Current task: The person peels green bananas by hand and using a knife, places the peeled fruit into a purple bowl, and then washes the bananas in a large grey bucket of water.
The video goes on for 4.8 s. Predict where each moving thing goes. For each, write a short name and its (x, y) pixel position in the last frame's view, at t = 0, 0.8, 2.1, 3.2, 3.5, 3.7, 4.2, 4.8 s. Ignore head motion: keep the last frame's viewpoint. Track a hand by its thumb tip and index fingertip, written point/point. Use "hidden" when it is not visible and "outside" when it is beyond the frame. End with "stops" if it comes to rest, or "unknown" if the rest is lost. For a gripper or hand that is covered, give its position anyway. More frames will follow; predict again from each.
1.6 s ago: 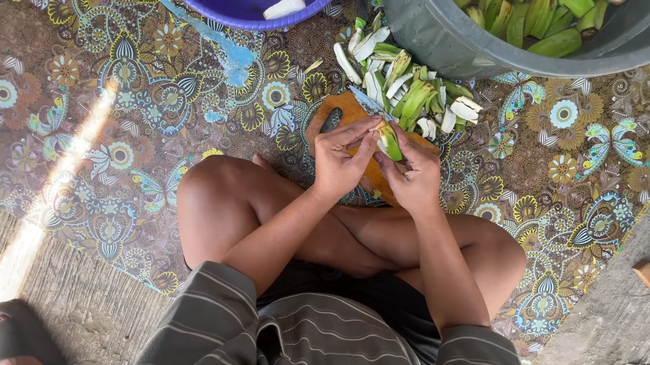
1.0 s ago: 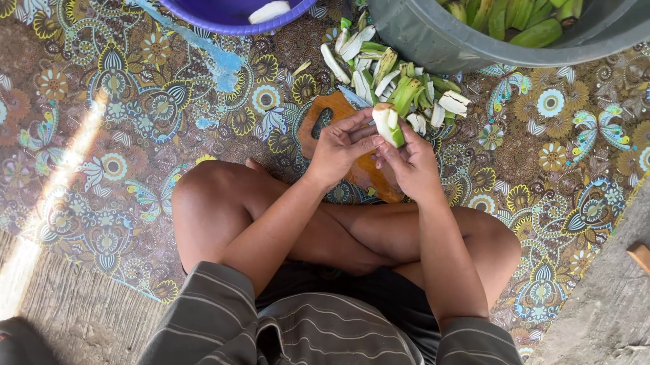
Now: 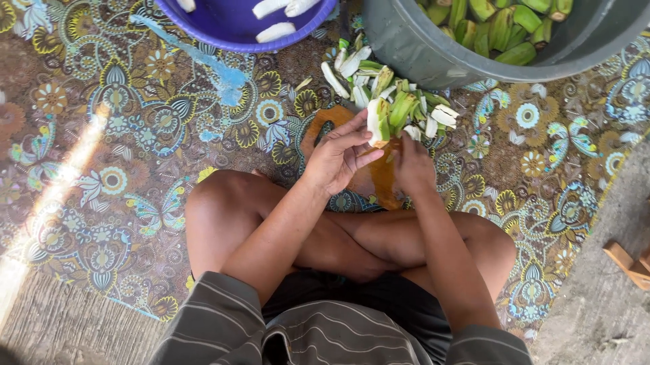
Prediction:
knife with wooden handle: hidden (409, 170) (411, 164) (410, 159) (415, 162) (412, 161) (406, 154) (411, 152)
left hand: (367, 136)/(369, 114) (363, 132)/(371, 119) (363, 150)/(371, 123) (362, 153)/(366, 127) (361, 152)/(367, 130) (361, 159)/(368, 132) (357, 148)/(360, 125) (359, 150)/(362, 127)
right hand: (395, 152)/(401, 134) (442, 199)/(448, 171) (451, 195)/(448, 178) (452, 188)/(446, 168) (460, 191)/(454, 171) (459, 189)/(450, 169) (453, 183)/(442, 164) (457, 174)/(447, 158)

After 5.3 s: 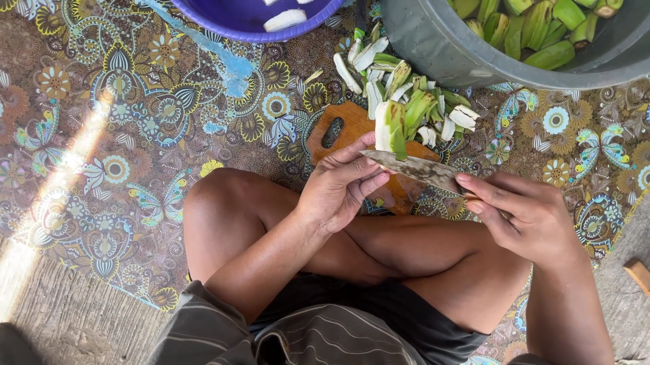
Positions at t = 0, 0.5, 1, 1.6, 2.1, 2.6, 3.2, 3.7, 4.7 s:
green banana being peeled: (390, 130) (396, 135) (390, 131) (388, 131) (388, 133) (390, 135) (392, 139) (401, 146) (385, 135)
knife with wooden handle: (421, 171) (426, 168) (431, 165) (437, 182) (437, 185) (437, 185) (428, 178) (431, 174) (416, 161)
left hand: (374, 164)/(378, 137) (381, 168)/(385, 142) (374, 157)/(381, 132) (373, 163)/(387, 143) (372, 165)/(386, 143) (374, 170)/(384, 147) (379, 178)/(390, 149) (390, 178)/(404, 157) (377, 164)/(365, 170)
right hand: (472, 200)/(461, 179) (473, 194)/(463, 172) (481, 198)/(471, 174) (490, 214)/(479, 191) (492, 218)/(481, 194) (490, 214)/(480, 192) (477, 202)/(467, 181) (477, 198)/(464, 177) (465, 191)/(453, 169)

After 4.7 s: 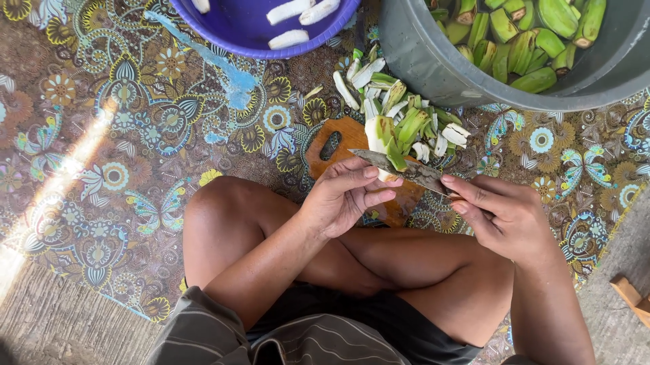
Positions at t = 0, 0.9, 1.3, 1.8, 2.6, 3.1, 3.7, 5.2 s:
green banana being peeled: (383, 147) (384, 142) (385, 141) (379, 142) (376, 152) (367, 153) (370, 157) (387, 149)
knife with wooden handle: (411, 172) (420, 133) (410, 163) (399, 167) (394, 175) (396, 174) (399, 168) (405, 131)
left hand: (375, 174)/(363, 180) (372, 192)/(382, 181) (365, 124)/(398, 150) (362, 134)/(387, 151) (365, 152)/(383, 163) (359, 156)/(376, 160) (360, 160)/(380, 159) (386, 160)/(372, 156)
right hand: (457, 202)/(446, 180) (451, 166)/(448, 146) (439, 196)/(432, 182) (429, 201)/(423, 185) (426, 202)/(416, 186) (429, 201)/(419, 185) (432, 194)/(423, 179) (406, 159)/(415, 147)

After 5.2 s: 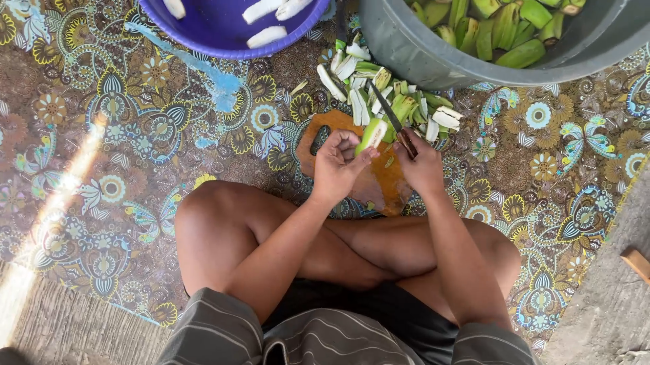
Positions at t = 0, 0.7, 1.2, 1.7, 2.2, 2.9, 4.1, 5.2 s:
green banana being peeled: (372, 137) (372, 147) (356, 127) (357, 120) (363, 127) (368, 128) (367, 130) (376, 134)
knife with wooden handle: (391, 118) (413, 104) (412, 101) (376, 157) (377, 161) (382, 164) (385, 163) (386, 158)
left hand: (371, 148)/(358, 145) (375, 154)/(363, 136) (351, 128)/(350, 123) (343, 132)/(346, 121) (346, 140)/(351, 128) (346, 148)/(355, 129) (354, 155)/(356, 131) (363, 160)/(365, 137)
right hand: (395, 146)/(403, 132) (386, 157)/(396, 147) (418, 148)/(401, 147) (407, 180)/(403, 161) (414, 180)/(409, 163) (418, 183)/(414, 164) (425, 185)/(424, 163) (423, 179)/(417, 154)

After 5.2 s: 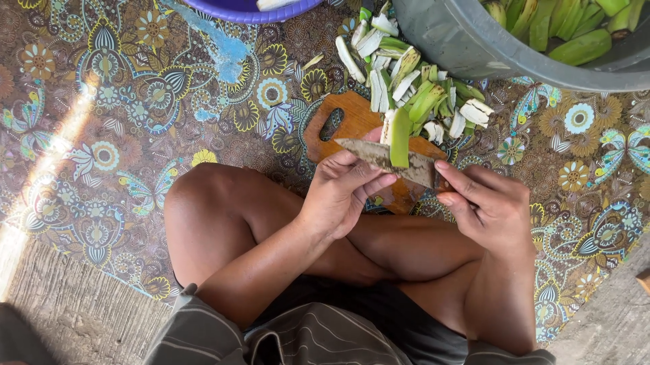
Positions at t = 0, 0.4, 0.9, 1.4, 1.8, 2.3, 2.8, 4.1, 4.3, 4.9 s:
green banana being peeled: (396, 137) (399, 147) (383, 147) (387, 154) (402, 162) (385, 169) (396, 183) (387, 152) (388, 153) (397, 161)
knife with wooden handle: (404, 165) (407, 162) (410, 164) (417, 161) (408, 158) (410, 166) (404, 151) (401, 150) (398, 148) (401, 126)
left hand: (377, 166)/(382, 138) (382, 171)/(376, 169) (371, 160)/(374, 166) (378, 168)/(391, 157) (387, 172)/(392, 168) (382, 184)/(383, 170) (391, 193)/(399, 177) (383, 149)/(383, 154) (382, 153)/(382, 158) (391, 165)/(403, 151)
right hand: (444, 195)/(441, 165) (446, 187)/(439, 163) (452, 187)/(440, 166) (452, 178)/(436, 158) (443, 184)/(435, 165) (444, 186)/(431, 164) (436, 171)/(422, 154) (434, 181)/(429, 163) (434, 179)/(429, 160) (430, 155)/(426, 138)

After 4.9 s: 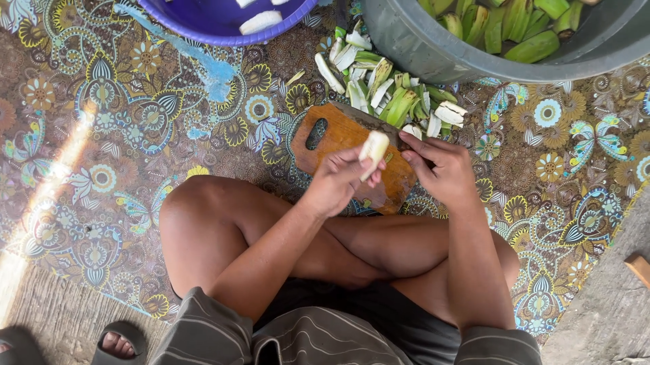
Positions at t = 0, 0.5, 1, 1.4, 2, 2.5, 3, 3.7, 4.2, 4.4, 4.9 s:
green banana being peeled: (372, 154) (352, 128) (317, 60) outside stops
knife with wooden handle: (376, 125) (404, 111) (397, 108) (393, 114) (367, 115) (399, 167) stops
left hand: (370, 162)/(381, 149) (347, 137)/(343, 113) (302, 76)/(308, 61) (222, 6)/outside outside (430, 3)/(430, 4) outside outside (619, 84)/(611, 94) (598, 64)/(594, 74) (477, 135)/(489, 93)
right hand: (405, 151)/(400, 135) (424, 149)/(421, 133) (411, 147)/(414, 129) (400, 149)/(413, 120) (390, 149)/(405, 115) (395, 144)/(413, 111) outside outside outside (611, 56)/(607, 49) (509, 95)/(523, 102)

